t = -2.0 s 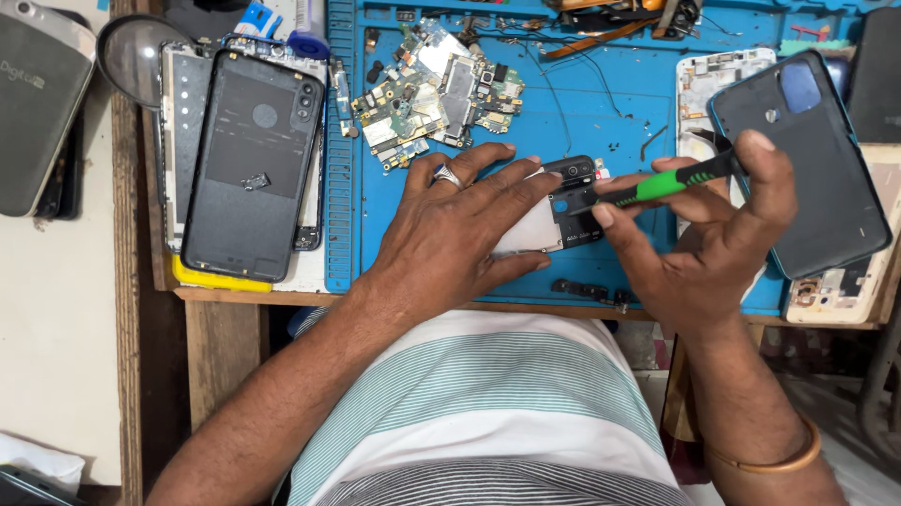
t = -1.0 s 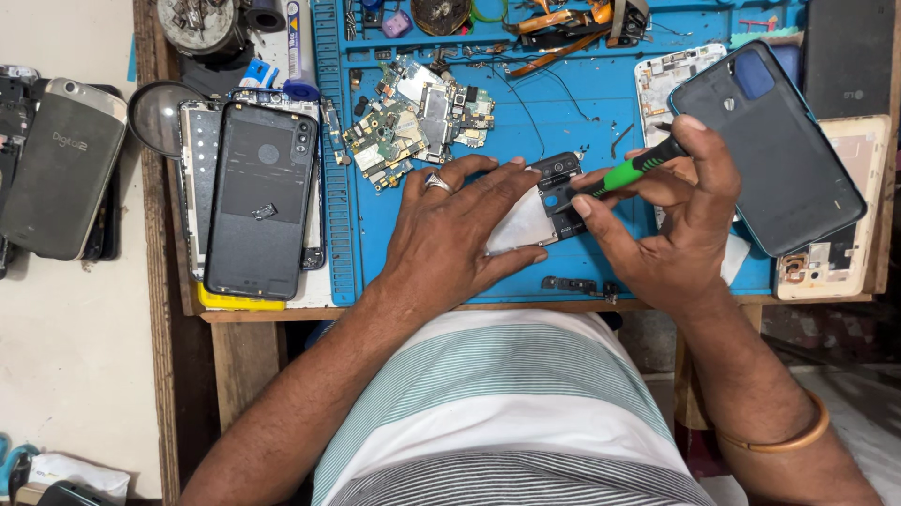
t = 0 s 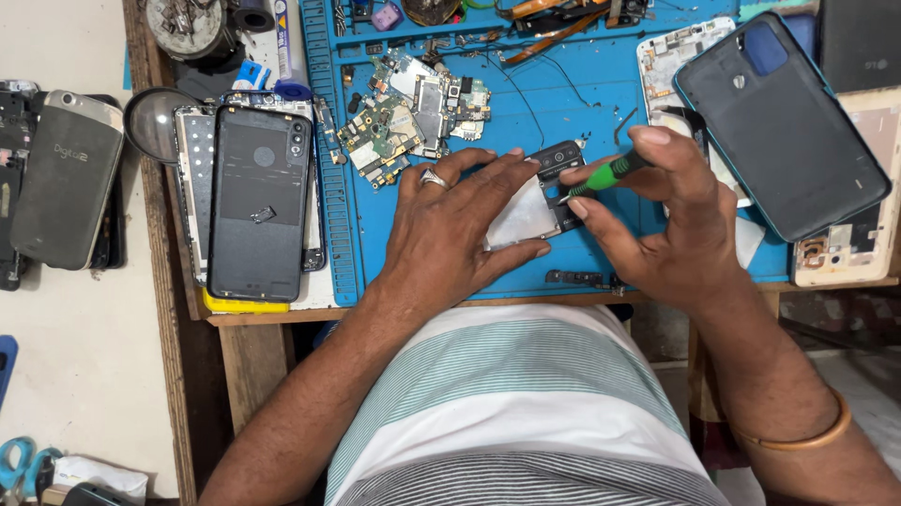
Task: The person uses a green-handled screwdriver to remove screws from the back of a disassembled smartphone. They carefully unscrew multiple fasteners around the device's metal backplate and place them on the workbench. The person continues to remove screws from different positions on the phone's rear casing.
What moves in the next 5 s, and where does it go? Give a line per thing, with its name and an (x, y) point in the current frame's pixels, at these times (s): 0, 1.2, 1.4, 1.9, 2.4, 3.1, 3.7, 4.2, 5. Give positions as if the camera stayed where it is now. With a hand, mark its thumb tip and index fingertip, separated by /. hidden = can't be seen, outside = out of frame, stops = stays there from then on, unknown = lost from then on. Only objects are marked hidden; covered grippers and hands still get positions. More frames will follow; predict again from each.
green and black screwdriver: (605, 176) (606, 175) (616, 159) (633, 153) (614, 170) (648, 153) (741, 105) (613, 143) (682, 108)
left hand: (545, 257)/(532, 165) (544, 258)/(531, 167) (544, 256)/(531, 166) (545, 256)/(529, 172) (545, 255)/(524, 187) (541, 258)/(530, 165) (546, 267)/(514, 174) (543, 255)/(484, 148) (531, 253)/(511, 152)
right hand: (580, 198)/(642, 133) (576, 196)/(649, 127) (580, 193)/(669, 108) (603, 187)/(700, 99) (566, 200)/(660, 127) (623, 182)/(754, 84) (687, 161)/(778, 100) (587, 192)/(582, 180) (625, 155)/(629, 125)

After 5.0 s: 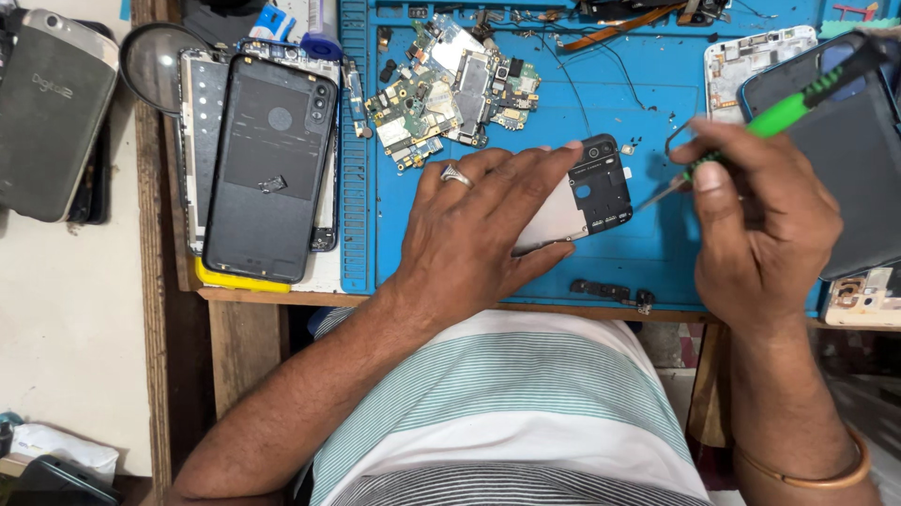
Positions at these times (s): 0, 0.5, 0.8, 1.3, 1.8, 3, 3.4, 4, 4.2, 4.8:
green and black screwdriver: (771, 121) (695, 161) (688, 164) (678, 173) (691, 174) (644, 202) (654, 193) (682, 177) (671, 183) (646, 198)
right hand: (693, 164)/(705, 132) (652, 200)/(809, 139) (645, 201)/(800, 142) (630, 201)/(753, 139) (640, 195)/(672, 165) (609, 221)/(689, 179) (627, 210)/(731, 152) (640, 200)/(772, 138) (631, 209)/(755, 150) (611, 215)/(717, 167)

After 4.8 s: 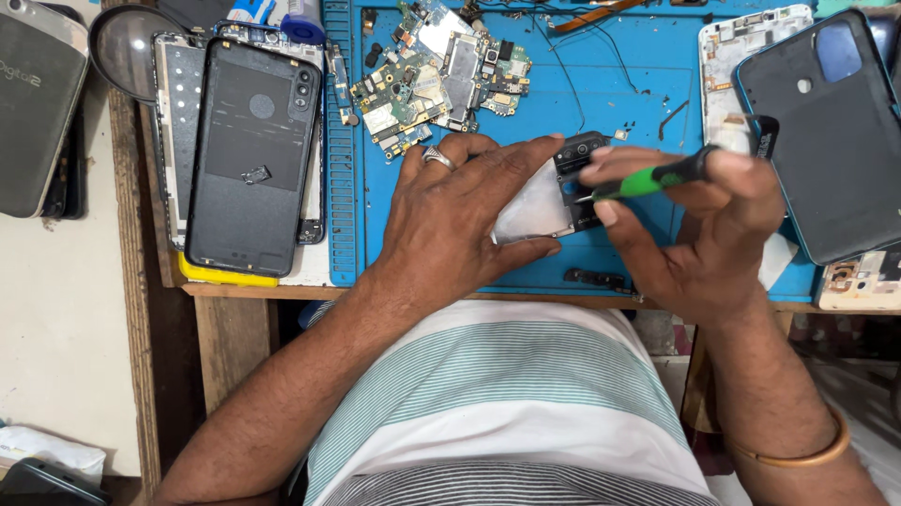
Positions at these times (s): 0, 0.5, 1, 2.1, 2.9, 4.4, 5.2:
green and black screwdriver: (641, 183) (656, 171) (715, 133) (692, 151) (667, 174) (649, 186) (658, 176)
left hand: (552, 255)/(554, 140) (552, 256)/(552, 144) (551, 264)/(564, 141) (550, 276)/(575, 164) (533, 274)/(562, 129) (550, 242)/(552, 127) (552, 243)/(549, 126)
right hand: (604, 201)/(716, 149) (597, 194)/(739, 128) (667, 174)/(823, 102) (649, 182)/(802, 110) (629, 203)/(758, 119) (617, 209)/(713, 158) (623, 198)/(747, 132)

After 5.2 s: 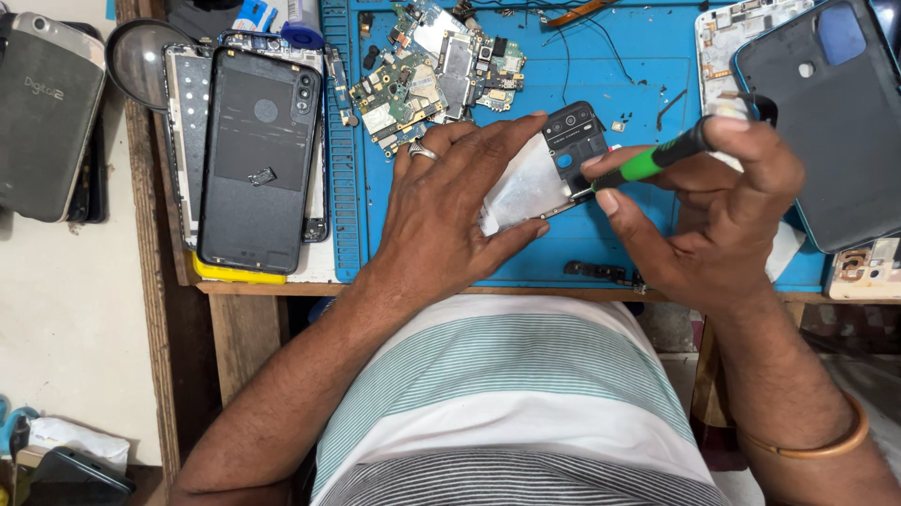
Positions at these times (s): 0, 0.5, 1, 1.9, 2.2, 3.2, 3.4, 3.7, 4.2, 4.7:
green and black screwdriver: (639, 167) (720, 92) (657, 125) (652, 141) (658, 152) (723, 104) (719, 113) (723, 97) (617, 137) (694, 30)
opened smartphone with silver backplate: (524, 187) (526, 193) (522, 189) (515, 211) (520, 215) (497, 216) (500, 212) (506, 207) (484, 225) (490, 212)
long black SIM tray: hidden hidden hidden hidden hidden (600, 183) (600, 183) (600, 183) (575, 167) (571, 85)
left hand: (545, 238)/(535, 123) (542, 245)/(541, 136) (546, 248)/(516, 117) (545, 228)/(529, 133) (547, 240)/(534, 148) (533, 228)/(522, 164) (527, 229)/(515, 169) (540, 271)/(540, 163) (520, 286)/(529, 176) (526, 273)/(533, 163)
right hand: (611, 192)/(715, 119) (673, 142)/(670, 111) (605, 206)/(613, 147) (603, 221)/(610, 172) (610, 233)/(616, 185) (682, 147)/(814, 47) (674, 150)/(835, 46) (678, 138)/(834, 43) (593, 193)/(607, 164) (655, 101)/(657, 74)

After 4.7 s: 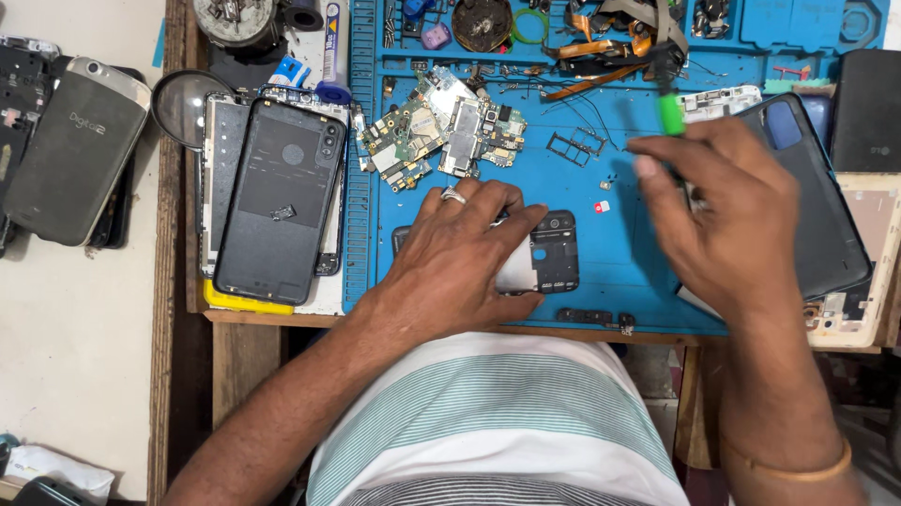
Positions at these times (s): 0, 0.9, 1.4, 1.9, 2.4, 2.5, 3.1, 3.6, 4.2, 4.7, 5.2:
green and black screwdriver: (673, 118) (670, 180) (665, 186) (662, 191) (639, 201) (636, 203) (632, 200) (640, 199) (651, 184) (666, 183) (652, 199)
left hand: (528, 311)/(537, 214) (544, 321)/(552, 228) stops
right hand: (642, 170)/(644, 149) (631, 206)/(743, 144) (632, 208)/(739, 147) (627, 213)/(733, 152) (592, 215)/(684, 172) (593, 214)/(679, 174) (604, 218)/(687, 167) (599, 222)/(692, 157) (606, 211)/(708, 137) (628, 214)/(743, 141) (604, 219)/(710, 171)

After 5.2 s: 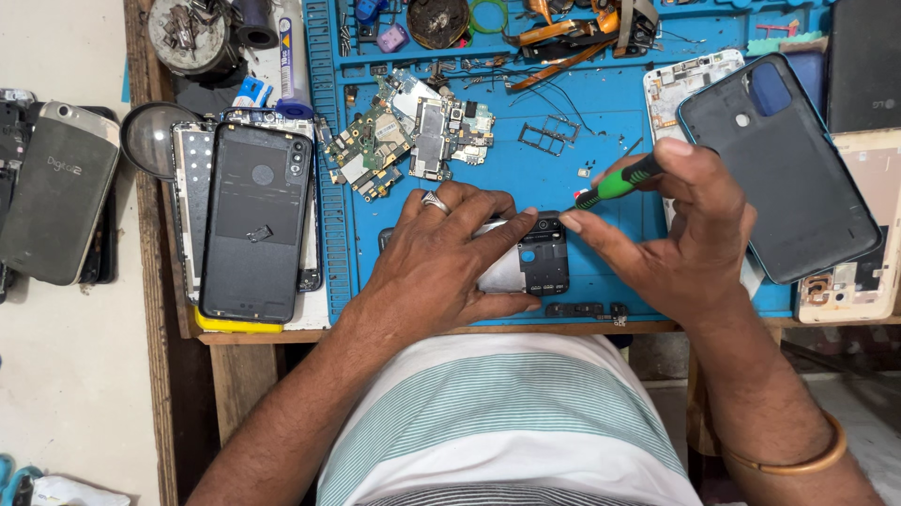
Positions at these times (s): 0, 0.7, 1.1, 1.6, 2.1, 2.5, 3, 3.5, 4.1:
green and black screwdriver: (615, 184) (591, 196) (593, 198) (599, 194) (616, 184) (694, 163) (669, 171) (637, 172) (641, 173)
right hand: (573, 208)/(665, 151) (567, 209)/(625, 154) (577, 211)/(629, 149) (568, 218)/(631, 161) (582, 211)/(662, 142) (649, 185)/(704, 132) (623, 196)/(714, 117) (600, 191)/(702, 125) (605, 192)/(708, 127)

